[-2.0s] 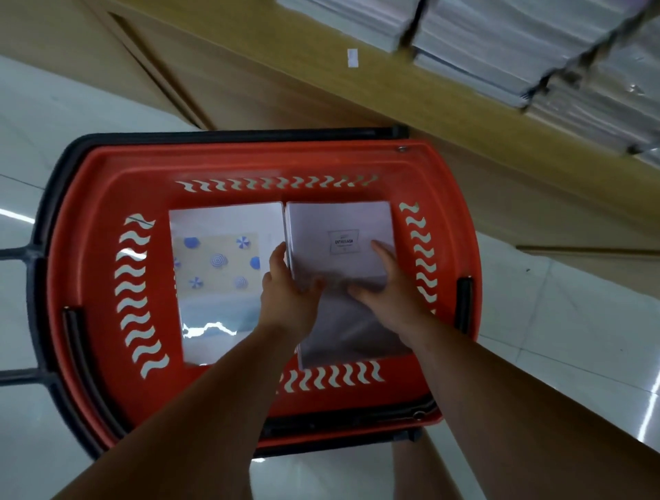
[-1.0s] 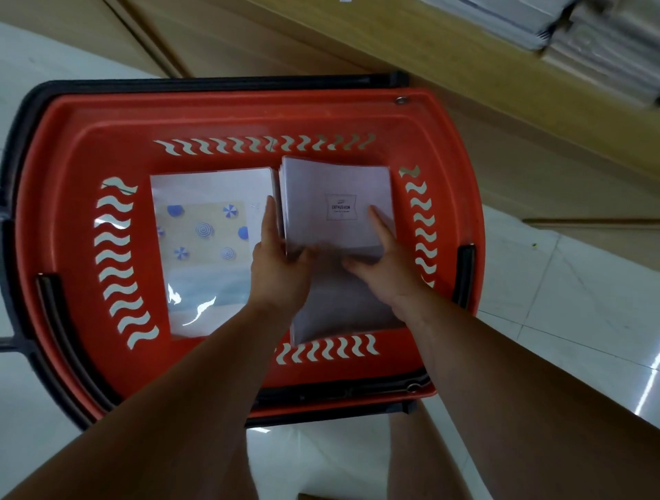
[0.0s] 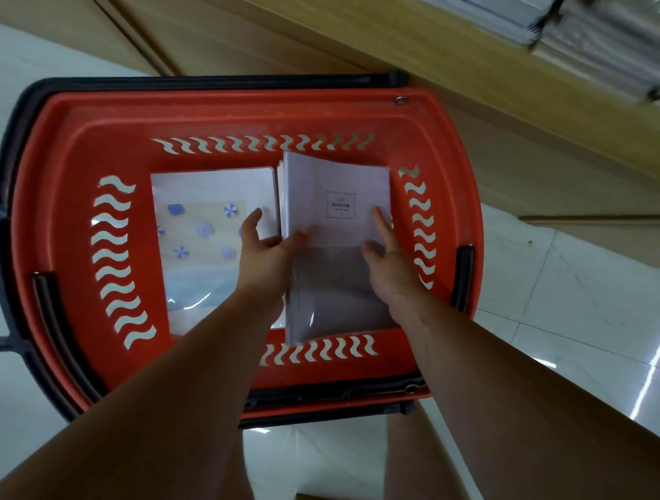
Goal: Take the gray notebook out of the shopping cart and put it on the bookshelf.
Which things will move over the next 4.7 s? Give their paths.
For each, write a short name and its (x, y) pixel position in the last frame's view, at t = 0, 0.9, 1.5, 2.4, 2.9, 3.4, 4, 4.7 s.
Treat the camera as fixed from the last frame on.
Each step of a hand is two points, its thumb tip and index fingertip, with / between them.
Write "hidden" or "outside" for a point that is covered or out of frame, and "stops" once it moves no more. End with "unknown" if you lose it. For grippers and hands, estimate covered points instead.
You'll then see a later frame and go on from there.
left hand: (308, 227)/(266, 209) (315, 244)/(294, 170) unknown
right hand: (361, 238)/(379, 204) (349, 251)/(373, 206) unknown

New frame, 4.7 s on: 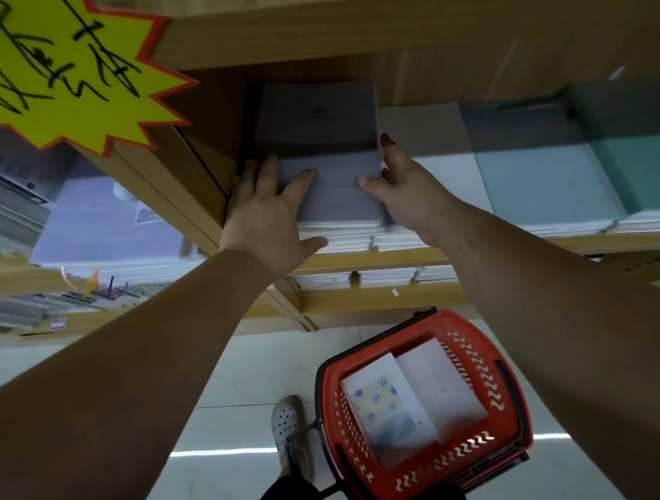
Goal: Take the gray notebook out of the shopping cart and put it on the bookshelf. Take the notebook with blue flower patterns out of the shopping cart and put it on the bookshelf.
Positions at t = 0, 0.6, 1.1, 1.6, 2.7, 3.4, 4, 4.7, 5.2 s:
gray notebook stack: (320, 160) (311, 153) (311, 149) (313, 148) hidden hidden hidden hidden hidden
blue flower pattern notebook stack: (388, 408) (388, 408) (388, 408) (388, 408) (388, 408) (381, 408) (379, 406) (385, 408) (398, 421)
left hand: (324, 234)/(308, 161) (339, 223)/(344, 163) (337, 221)/(344, 163) (336, 232)/(338, 180) (384, 419)/(365, 397) (377, 414)/(350, 392) (375, 416)/(354, 389) (386, 414)/(380, 390) (422, 461)/(421, 414)
right hand: (357, 177)/(367, 140) (389, 159)/(378, 164) (370, 170)/(356, 154) (378, 163)/(382, 146) (407, 398)/(408, 382) (401, 407)/(400, 380) (397, 411)/(397, 379) (398, 399)/(397, 383) (442, 436)/(437, 403)

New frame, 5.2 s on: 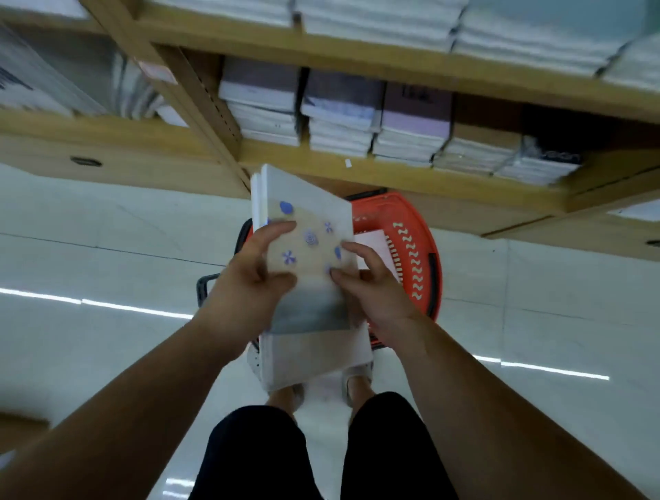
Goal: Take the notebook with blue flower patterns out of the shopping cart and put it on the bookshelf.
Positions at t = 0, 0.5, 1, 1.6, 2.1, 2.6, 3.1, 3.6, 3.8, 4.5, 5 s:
blue flower pattern notebook stack: (309, 278) hidden hidden hidden outside outside outside outside outside outside outside
right hand: (329, 275)/(337, 248) (416, 238)/(417, 153) outside outside outside outside outside outside outside outside (426, 1)/outside

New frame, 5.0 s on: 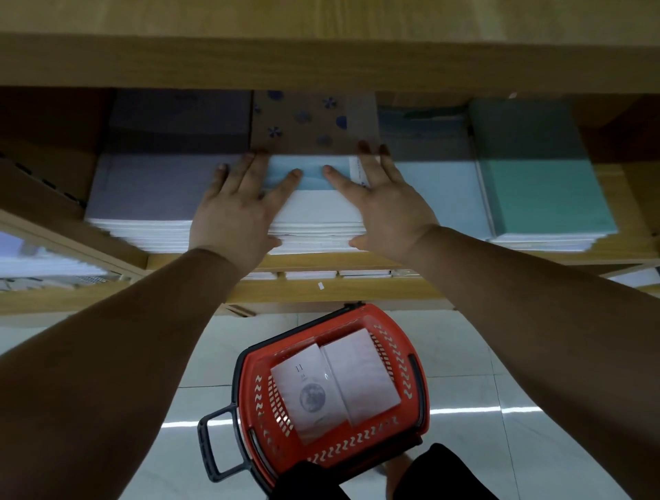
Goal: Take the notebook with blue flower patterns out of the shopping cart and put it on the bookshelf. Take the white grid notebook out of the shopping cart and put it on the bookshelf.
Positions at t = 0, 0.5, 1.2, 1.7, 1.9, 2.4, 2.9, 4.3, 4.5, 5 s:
white grid notebook stack: (361, 374) (361, 374) (361, 374) (361, 374) (361, 374) (361, 374) (359, 379) (317, 389) (320, 390) (329, 391)
left hand: (276, 241)/(289, 166) (287, 255)/(311, 183) (310, 291)/(316, 236) (317, 407)/(306, 372) (340, 409)/(330, 377) (352, 379)/(339, 364) (337, 381)/(337, 362) (300, 392)/(293, 375) (302, 393)/(298, 375) (314, 391)/(311, 369)
right hand: (348, 237)/(327, 158) (358, 260)/(378, 170) (361, 295)/(397, 222) (358, 394)/(366, 360) (355, 392)/(362, 363) (353, 365)/(364, 343) (353, 372)/(363, 343) (322, 377)/(330, 349) (325, 379)/(329, 350) (332, 383)/(336, 355)

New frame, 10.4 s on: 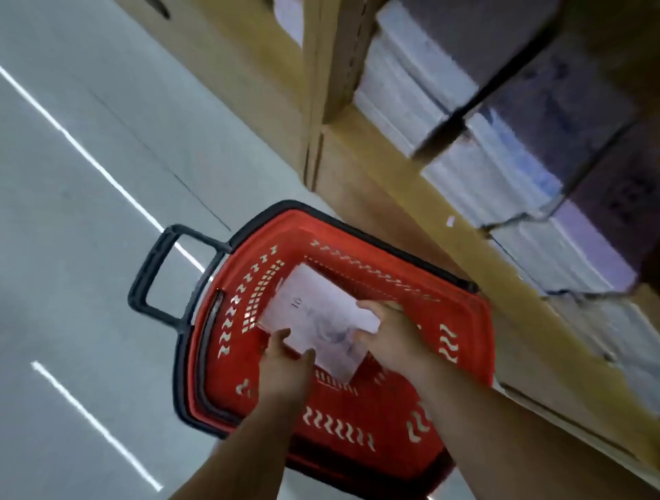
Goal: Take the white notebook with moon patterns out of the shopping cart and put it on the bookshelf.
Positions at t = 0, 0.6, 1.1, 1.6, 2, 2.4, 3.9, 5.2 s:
white moon pattern notebook stack: (320, 322) (317, 321) (318, 315) (322, 323) (324, 327) (322, 336) (331, 348) outside
left hand: (309, 349)/(290, 330) (308, 327)/(266, 320) (311, 324)/(275, 311) (317, 323)/(280, 307) (317, 323)/(280, 306) (316, 329)/(284, 304) (325, 341)/(315, 304) unknown
right hand: (354, 332)/(357, 302) (329, 318)/(320, 287) (336, 316)/(328, 282) (338, 320)/(336, 286) (337, 331)/(339, 290) (341, 340)/(340, 300) (335, 328)/(345, 298) unknown

